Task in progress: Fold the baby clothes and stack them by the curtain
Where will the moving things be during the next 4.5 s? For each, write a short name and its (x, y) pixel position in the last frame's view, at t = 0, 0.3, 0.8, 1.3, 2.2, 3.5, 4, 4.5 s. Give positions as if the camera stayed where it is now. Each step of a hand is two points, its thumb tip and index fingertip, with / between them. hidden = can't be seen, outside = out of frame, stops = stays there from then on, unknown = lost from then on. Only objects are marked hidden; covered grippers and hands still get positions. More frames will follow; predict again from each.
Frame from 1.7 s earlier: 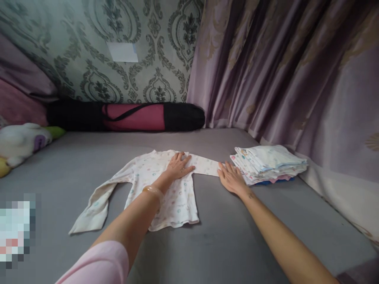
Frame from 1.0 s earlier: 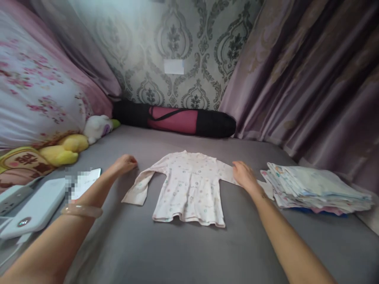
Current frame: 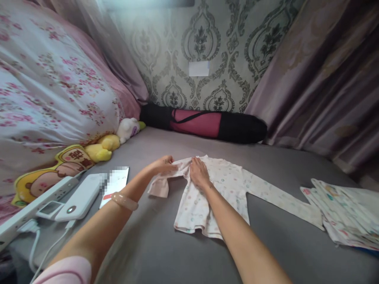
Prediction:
left hand: (176, 167)/(173, 164) (153, 170)/(150, 167) (146, 166)/(146, 164) (169, 162)/(171, 159) (156, 166)/(153, 159) (186, 212)/(176, 217) (180, 210)/(183, 204) (178, 214)/(181, 208)
right hand: (192, 165)/(192, 159) (189, 165)/(191, 158) (185, 166)/(189, 158) (185, 167)/(189, 159) (188, 167)/(189, 159) (249, 232)/(255, 243) (256, 235)/(245, 224) (261, 241)/(249, 230)

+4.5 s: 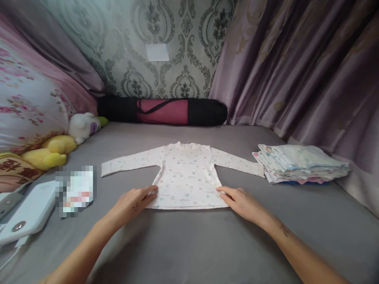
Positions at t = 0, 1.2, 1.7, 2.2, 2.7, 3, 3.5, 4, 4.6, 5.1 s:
left hand: (154, 195)/(158, 191) (149, 165)/(157, 162) (132, 179)/(137, 170) (64, 197)/(77, 187) (151, 178)/(158, 171) (183, 178)/(180, 165) (173, 198)/(177, 176) (168, 200)/(174, 183) (208, 156)/(213, 151) (210, 158)/(212, 151)
right hand: (222, 194)/(216, 191) (159, 176)/(162, 162) (167, 200)/(160, 189) unknown

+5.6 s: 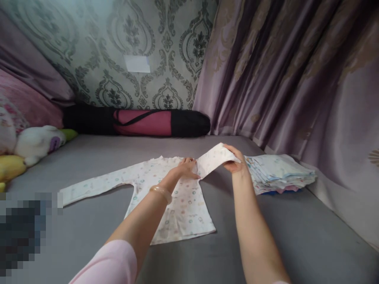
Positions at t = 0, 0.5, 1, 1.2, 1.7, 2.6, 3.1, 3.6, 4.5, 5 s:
white patterned long-sleeve baby shirt: (169, 196) (169, 196) (169, 198) (170, 198) (170, 198) (166, 199) (171, 197) (169, 197) (187, 200) (189, 198)
right hand: (221, 146)/(221, 145) (197, 144)/(197, 144) (170, 154)/(167, 159) (180, 159)/(176, 158) (181, 165)/(187, 159) (214, 192)/(211, 199) (207, 207)/(206, 208) (208, 216)/(199, 209) (240, 222)/(233, 221) (216, 174)/(212, 174)

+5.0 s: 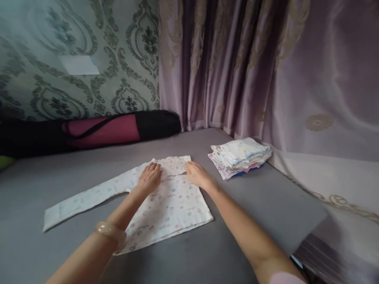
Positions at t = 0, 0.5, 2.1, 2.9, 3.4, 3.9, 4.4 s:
white patterned long-sleeve baby shirt: (166, 199) (167, 196) (168, 194) (162, 196) (154, 200) (163, 196) (166, 196)
left hand: (162, 172)/(161, 167) (158, 175)/(153, 166) (59, 204)/(54, 212) (51, 181)/(47, 177) (120, 144)/(122, 142) (132, 164)/(135, 159) (150, 172)/(144, 167)
right hand: (186, 169)/(184, 169) (173, 166)/(178, 157) (142, 170)/(146, 162) (122, 183)/(130, 170) (152, 161)/(147, 164) (173, 159)/(172, 156) (183, 167)/(178, 155)

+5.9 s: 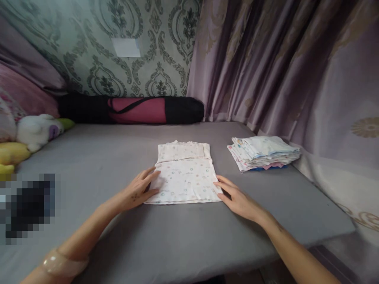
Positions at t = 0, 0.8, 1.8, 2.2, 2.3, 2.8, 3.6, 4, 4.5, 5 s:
white patterned long-sleeve baby shirt: (185, 172) (185, 172) (186, 181) (185, 182) (185, 178) (186, 166) (187, 165) (184, 168) stops
left hand: (157, 189)/(161, 174) (152, 195)/(159, 196) (143, 211)/(155, 210) (147, 200)/(151, 201) (149, 187)/(152, 190) (161, 155)/(163, 154) (170, 157)/(170, 152) (182, 166)/(182, 158) stops
right hand: (220, 194)/(213, 184) (225, 200)/(214, 197) (239, 203)/(225, 203) (233, 201)/(228, 200) (229, 189)/(225, 189) (212, 154)/(211, 153) (205, 153)/(204, 150) (186, 166)/(183, 156) (186, 165)/(184, 154) (196, 162)/(202, 154)

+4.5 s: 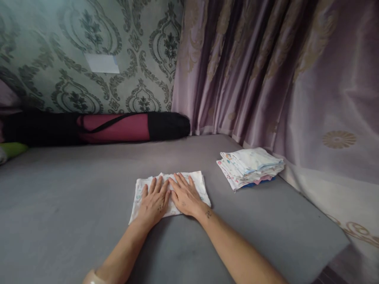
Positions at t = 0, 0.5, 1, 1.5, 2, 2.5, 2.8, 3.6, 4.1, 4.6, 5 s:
white patterned long-sleeve baby shirt: (170, 196) (170, 196) (170, 196) (170, 196) (170, 196) (170, 196) (170, 196) (170, 196) (171, 195) (172, 195) (162, 176)
left hand: (169, 192)/(168, 181) (169, 195)/(165, 183) (160, 193)/(153, 181) (158, 190)/(153, 183) (155, 189)/(150, 182) (142, 190)/(146, 181) (136, 186)/(141, 178) (131, 184)/(137, 175) (142, 185)/(144, 179) (143, 186)/(145, 183) (129, 171)/(130, 167)
right hand: (173, 191)/(171, 177) (185, 185)/(191, 174) (185, 184)/(192, 172) (185, 182)/(191, 173) (181, 189)/(186, 175) (167, 191)/(171, 178) (152, 193)/(157, 178) (131, 199)/(135, 185) (195, 174)/(191, 173) (196, 175)/(193, 174) (198, 162)/(196, 158)

